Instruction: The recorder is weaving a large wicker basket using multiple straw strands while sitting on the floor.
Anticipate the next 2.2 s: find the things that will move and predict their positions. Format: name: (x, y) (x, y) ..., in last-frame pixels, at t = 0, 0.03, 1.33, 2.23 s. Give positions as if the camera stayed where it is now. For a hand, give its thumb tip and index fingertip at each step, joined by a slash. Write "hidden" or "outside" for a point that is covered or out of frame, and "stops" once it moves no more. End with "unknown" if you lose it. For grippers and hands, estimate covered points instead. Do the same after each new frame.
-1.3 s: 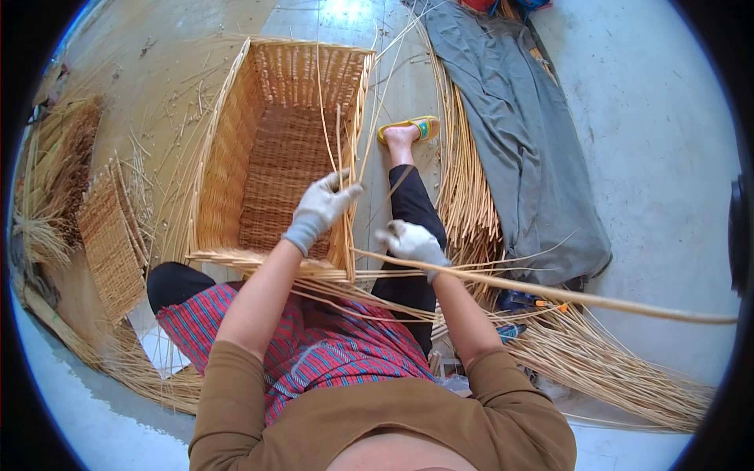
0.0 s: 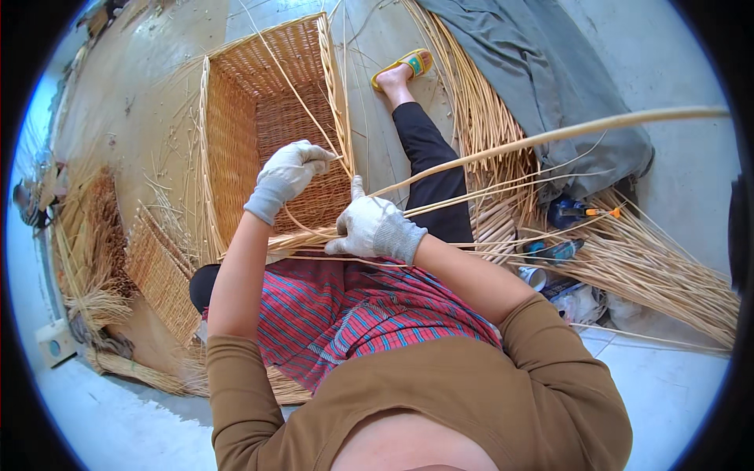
large wicker basket: (273, 139) (274, 138) (283, 153) (285, 165)
thin straw strand: (302, 226) (302, 227) (360, 130) (349, 121)
left hand: (323, 167)/(328, 158) (323, 169)/(328, 160) (352, 132)/(355, 136) (373, 235)/(356, 207)
right hand: (329, 249)/(344, 232) (328, 250)/(344, 231) (391, 97)/(385, 94) (390, 204)/(386, 194)

